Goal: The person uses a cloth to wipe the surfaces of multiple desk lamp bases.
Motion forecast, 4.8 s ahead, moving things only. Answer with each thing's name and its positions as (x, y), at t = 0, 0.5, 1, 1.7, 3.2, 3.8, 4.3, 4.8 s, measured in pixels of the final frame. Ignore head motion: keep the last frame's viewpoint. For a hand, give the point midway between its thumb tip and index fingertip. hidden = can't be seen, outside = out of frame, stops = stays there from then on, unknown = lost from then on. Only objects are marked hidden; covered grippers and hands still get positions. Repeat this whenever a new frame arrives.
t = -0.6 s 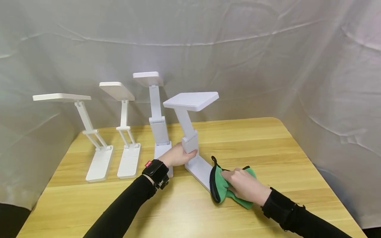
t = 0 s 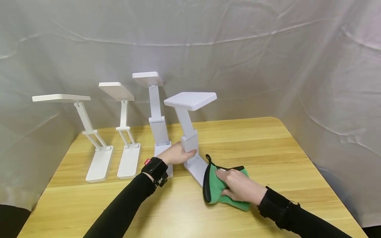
lavender-white folding desk lamp: (189, 138) (189, 137) (189, 136) (190, 137) (190, 136) (190, 136) (192, 130) (200, 120)
green cloth with black trim: (224, 186) (220, 188) (221, 190) (220, 184) (230, 196) (237, 178) stops
left hand: (198, 147) (198, 148) (198, 148) (199, 148) (189, 149) (206, 187) (205, 180) (208, 166)
right hand: (220, 186) (215, 186) (213, 180) (213, 172) (224, 188) (236, 169) stops

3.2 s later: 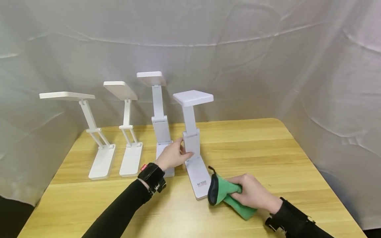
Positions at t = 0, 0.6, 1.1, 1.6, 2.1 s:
lavender-white folding desk lamp: (192, 136) (192, 135) (194, 130) (202, 120) (202, 120)
green cloth with black trim: (231, 195) (238, 178) stops
left hand: (191, 149) (207, 187) (206, 180) (209, 165) (200, 163)
right hand: (226, 188) (237, 169) stops

